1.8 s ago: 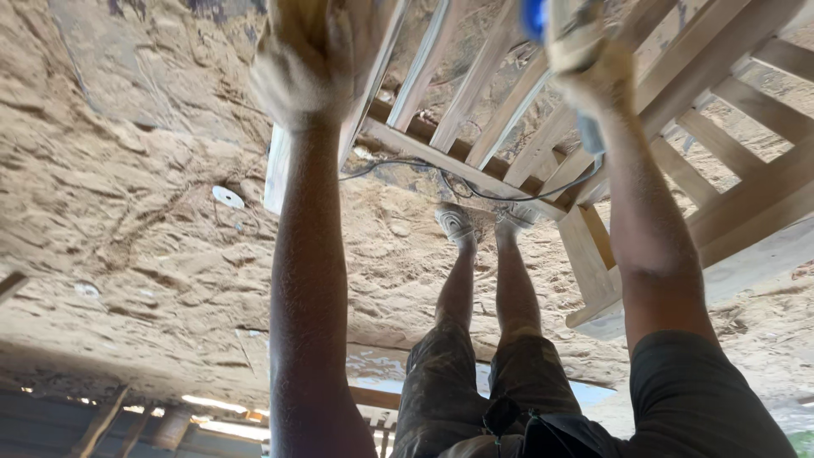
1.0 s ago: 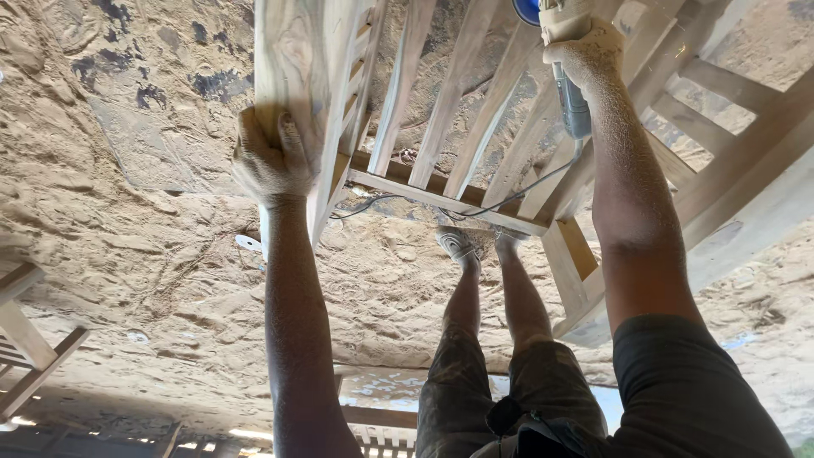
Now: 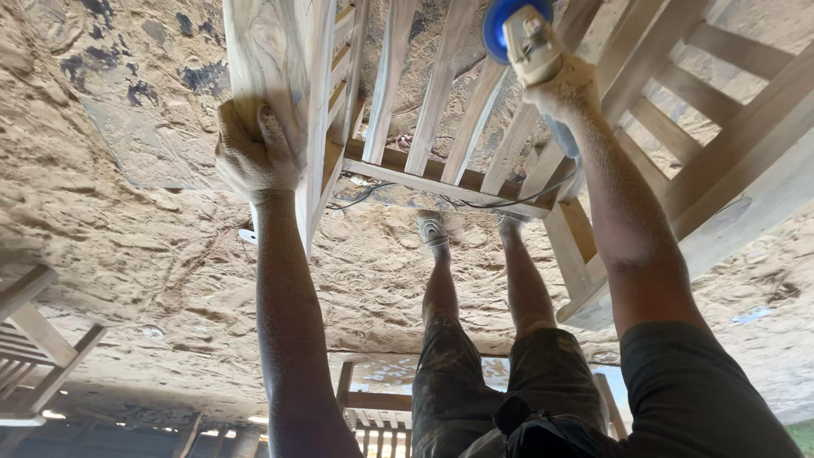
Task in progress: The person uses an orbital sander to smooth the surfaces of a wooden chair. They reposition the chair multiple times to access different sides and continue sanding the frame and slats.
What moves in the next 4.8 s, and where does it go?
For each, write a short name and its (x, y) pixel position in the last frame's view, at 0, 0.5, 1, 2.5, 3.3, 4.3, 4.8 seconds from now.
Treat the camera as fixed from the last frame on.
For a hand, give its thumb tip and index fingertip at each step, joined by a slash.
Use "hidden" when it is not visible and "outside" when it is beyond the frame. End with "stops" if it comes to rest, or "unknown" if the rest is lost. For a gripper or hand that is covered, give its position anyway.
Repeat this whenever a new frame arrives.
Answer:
corded sander with blue disc: (538, 61) (503, 140) (561, 79) (491, 185) (500, 155) (504, 140) (519, 116)
left hand: (263, 106)/(252, 107) (266, 98)/(253, 96) (267, 93)/(257, 92) (263, 80)/(262, 98) (273, 82)/(272, 112) (269, 81)/(249, 79) (271, 88)/(256, 88)
right hand: (522, 100)/(537, 65) (493, 173)/(506, 146) (525, 63)/(557, 41) (470, 204)/(492, 181) (475, 171)/(502, 144) (481, 167)/(502, 138) (490, 138)/(513, 107)

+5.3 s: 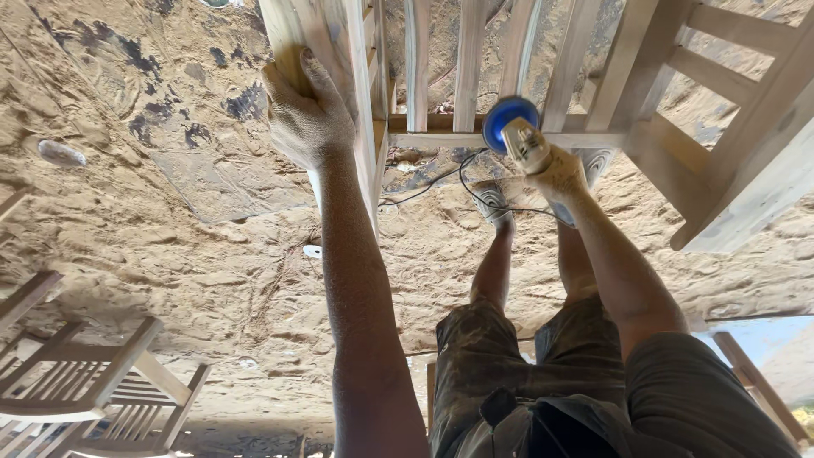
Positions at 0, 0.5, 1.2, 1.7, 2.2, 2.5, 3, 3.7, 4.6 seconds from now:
corded sander with blue disc: (530, 153) (575, 9) outside outside outside outside outside outside (547, 14)
left hand: (305, 53)/(288, 67) (304, 61)/(290, 77) (297, 70)/(283, 89) (292, 78)/(273, 94) (288, 76)/(270, 92) (286, 84)/(266, 94) (517, 112)/(495, 60) (533, 42)/outside (480, 89)/(491, 21)
right hand: (516, 181)/(527, 146) (541, 46)/(562, 12) outside outside outside outside outside outside outside/(523, 3)

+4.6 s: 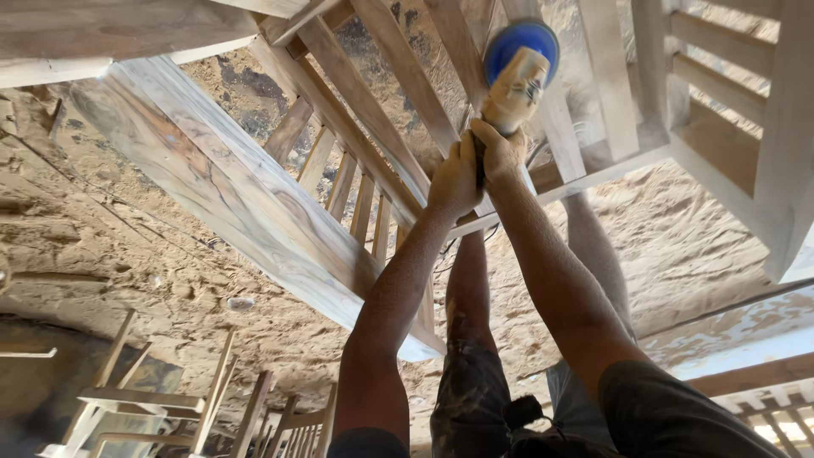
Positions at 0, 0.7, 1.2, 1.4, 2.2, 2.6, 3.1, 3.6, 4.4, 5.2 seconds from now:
corded sander with blue disc: (511, 98) (491, 68) (480, 103) (508, 146) (517, 173) (477, 92) (534, 181) (486, 82) (541, 2) outside
left hand: (485, 176)/(466, 123) (476, 141)/(460, 96) (468, 174)/(452, 127) (458, 199)/(461, 151) (451, 211)/(466, 167) (472, 165)/(453, 129) (488, 218)/(491, 176) (485, 148)/(466, 120) (544, 85)/(502, 39) (567, 41)/outside
right hand: (474, 114)/(482, 108) (460, 96)/(471, 90) (458, 135)/(472, 127) (479, 156)/(485, 148) (491, 175)/(490, 167) (450, 127)/(467, 108) (521, 172)/(521, 169) (458, 114)/(473, 100) (513, 20)/(523, 2) outside

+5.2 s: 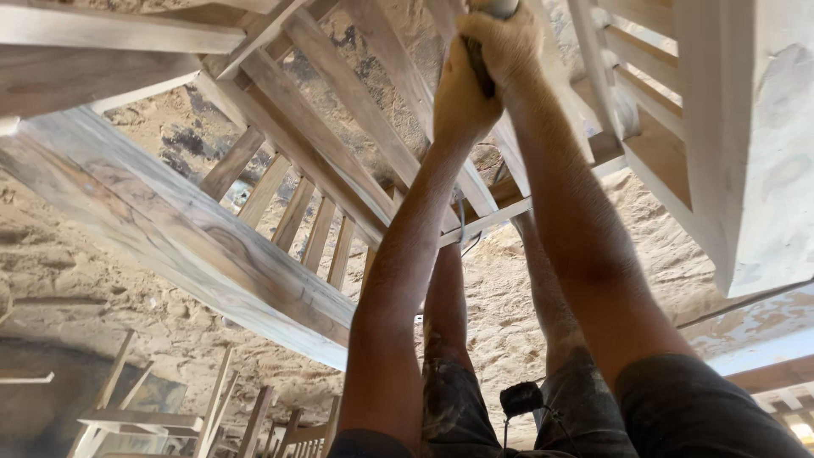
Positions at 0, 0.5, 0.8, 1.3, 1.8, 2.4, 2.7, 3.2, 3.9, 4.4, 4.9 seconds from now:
corded sander with blue disc: (490, 13) (525, 153) (525, 139) (515, 64) (520, 120) (540, 150) (513, 122) (563, 168) (509, 125) (538, 140) (550, 175)
left hand: (509, 73)/(468, 23) (496, 212)/(488, 165) (493, 191)/(491, 149) (504, 141)/(487, 108) (492, 185)/(477, 136) (506, 208)/(499, 163) (497, 192)/(474, 145) (502, 213)/(510, 167) (494, 191)/(473, 150) (488, 201)/(482, 154) (499, 224)/(494, 180)
right hand: (461, 24)/(479, 10) (496, 158)/(511, 150) (497, 139)/(507, 135) (476, 97)/(493, 85) (480, 135)/(493, 129) (500, 166)/(513, 160) (476, 151)/(490, 142) (530, 172)/(529, 165) (479, 156)/(491, 145) (502, 154)/(509, 146) (509, 182)/(511, 174)

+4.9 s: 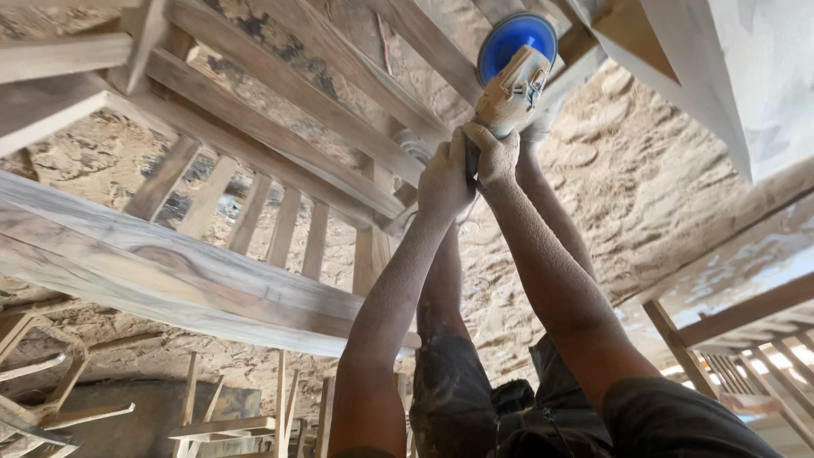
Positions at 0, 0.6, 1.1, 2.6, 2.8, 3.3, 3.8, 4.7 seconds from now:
corded sander with blue disc: (511, 97) (568, 104) (571, 141) (456, 206) (499, 176) (441, 220) (539, 148) (511, 189)
left hand: (472, 171)/(451, 122) (585, 163)/(538, 143) (613, 182)/(555, 173) (511, 225)/(470, 227) (545, 211)/(502, 202) (510, 226)/(473, 236) (579, 191)/(532, 179) (559, 206)/(517, 203)
right hand: (463, 119)/(467, 109) (543, 151)/(543, 133) (558, 189)/(557, 168) (456, 243)/(462, 222) (489, 219)/(494, 203) (453, 255)/(454, 229) (526, 189)/(534, 172) (504, 227)/(508, 198)

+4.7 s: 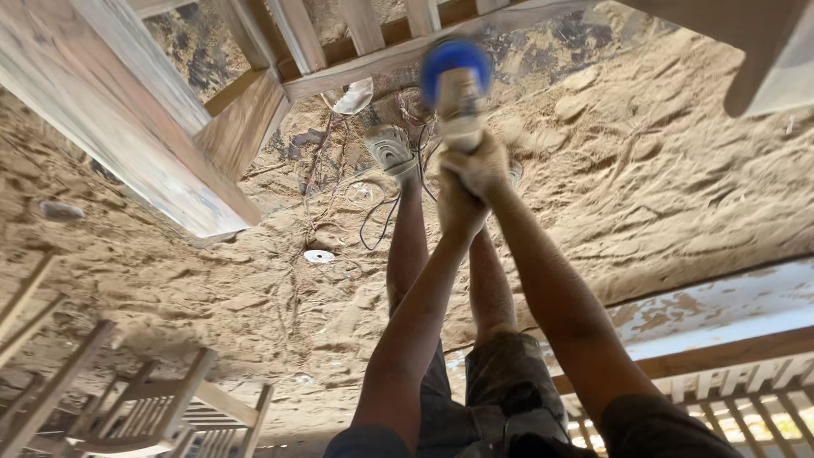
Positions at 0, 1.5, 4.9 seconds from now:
corded sander with blue disc: (459, 114) outside outside
left hand: (496, 163)/(455, 141) outside outside
right hand: (434, 147)/(451, 124) outside outside

